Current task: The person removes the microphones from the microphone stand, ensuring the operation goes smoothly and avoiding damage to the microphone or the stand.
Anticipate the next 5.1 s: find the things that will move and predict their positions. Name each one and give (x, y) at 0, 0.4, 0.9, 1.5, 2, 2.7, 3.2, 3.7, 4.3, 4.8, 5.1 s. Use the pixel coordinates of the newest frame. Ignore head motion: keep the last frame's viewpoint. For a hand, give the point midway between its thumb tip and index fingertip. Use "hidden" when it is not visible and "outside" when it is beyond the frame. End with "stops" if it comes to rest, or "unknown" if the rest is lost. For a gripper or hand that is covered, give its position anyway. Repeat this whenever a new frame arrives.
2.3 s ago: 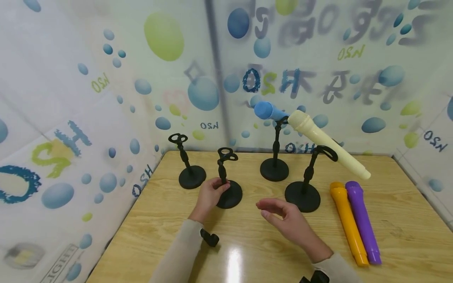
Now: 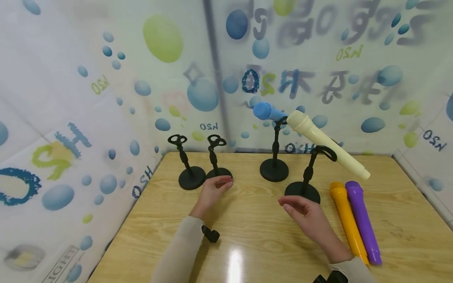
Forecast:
black microphone stand: (307, 180) (307, 180) (307, 180) (307, 180) (306, 182) (301, 192) (291, 205) (286, 212) (283, 217) stops
cream microphone: (328, 144) (328, 144) (328, 144) (328, 144) (327, 146) (321, 155) (308, 166) (298, 176) (294, 179) stops
left hand: (228, 180) (249, 184) (275, 185) (299, 184) (307, 189) (301, 198) (292, 210) (287, 221) (284, 225) stops
right hand: (278, 202) (288, 204) (291, 208) (291, 213) (289, 217) (296, 215) (306, 210) (313, 183) (285, 172) (276, 178) (274, 177)

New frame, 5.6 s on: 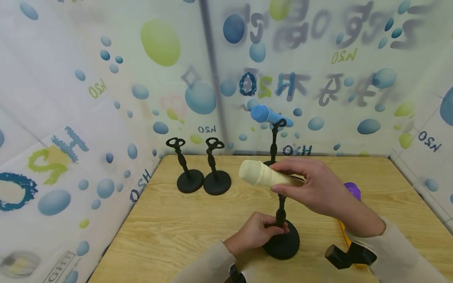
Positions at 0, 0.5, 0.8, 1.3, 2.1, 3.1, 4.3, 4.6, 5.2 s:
cream microphone: (290, 181) (288, 181) (286, 180) (285, 181) (273, 179) (248, 174) (250, 172) (260, 173) (290, 174)
right hand: (267, 180) (263, 180) (261, 179) (259, 179) (247, 177) (219, 171) (217, 170) (227, 170) (259, 170)

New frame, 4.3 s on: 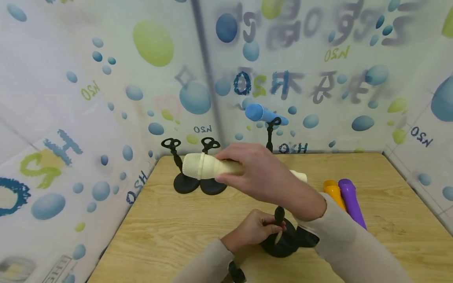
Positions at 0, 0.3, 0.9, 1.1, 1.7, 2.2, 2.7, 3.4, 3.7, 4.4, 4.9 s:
cream microphone: (244, 171) (253, 172) (281, 172) (290, 174) (318, 186) (333, 198) (344, 205) (364, 214) (369, 218) stops
right hand: (211, 170) (221, 170) (253, 169) (265, 169) (297, 170) (314, 177) (328, 181) (356, 189) (362, 191) (369, 193) (368, 196)

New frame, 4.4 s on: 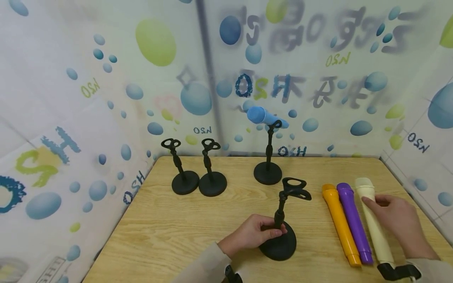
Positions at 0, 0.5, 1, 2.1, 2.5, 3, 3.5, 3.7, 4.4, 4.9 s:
right hand: (367, 197) (366, 199) (364, 203) (371, 198) (353, 198) (328, 200) (303, 207) (293, 209) (263, 214) (263, 214)

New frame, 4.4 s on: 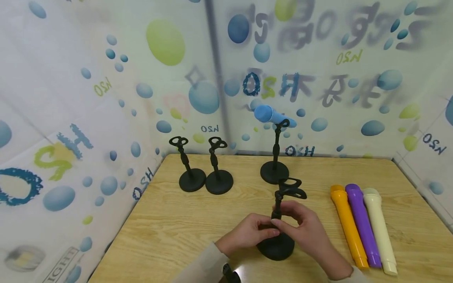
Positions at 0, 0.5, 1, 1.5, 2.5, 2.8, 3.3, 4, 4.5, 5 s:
black microphone stand: (276, 219) (277, 219) (276, 220) (276, 221) (276, 223) (275, 223) (269, 221) (248, 216) (226, 211) (200, 211)
left hand: (278, 230) (279, 231) (278, 232) (278, 231) (278, 231) (277, 232) (271, 230) (252, 223) (230, 218) (205, 216)
right hand: (269, 213) (268, 213) (267, 210) (271, 213) (267, 214) (271, 212) (277, 212) (276, 212) (268, 213) (252, 213)

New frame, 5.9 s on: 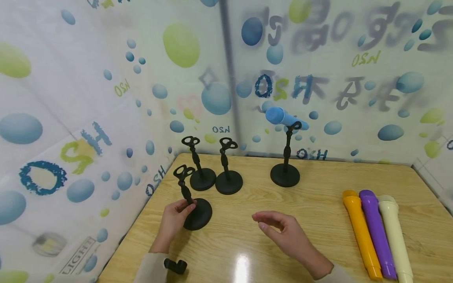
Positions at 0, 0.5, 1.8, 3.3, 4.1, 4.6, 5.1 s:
black microphone stand: (188, 197) (188, 189) stops
left hand: (192, 203) (191, 194) (197, 200) (254, 187) (271, 175) (276, 168) (281, 163)
right hand: (252, 220) (252, 221) (266, 217) (323, 216) (323, 220) stops

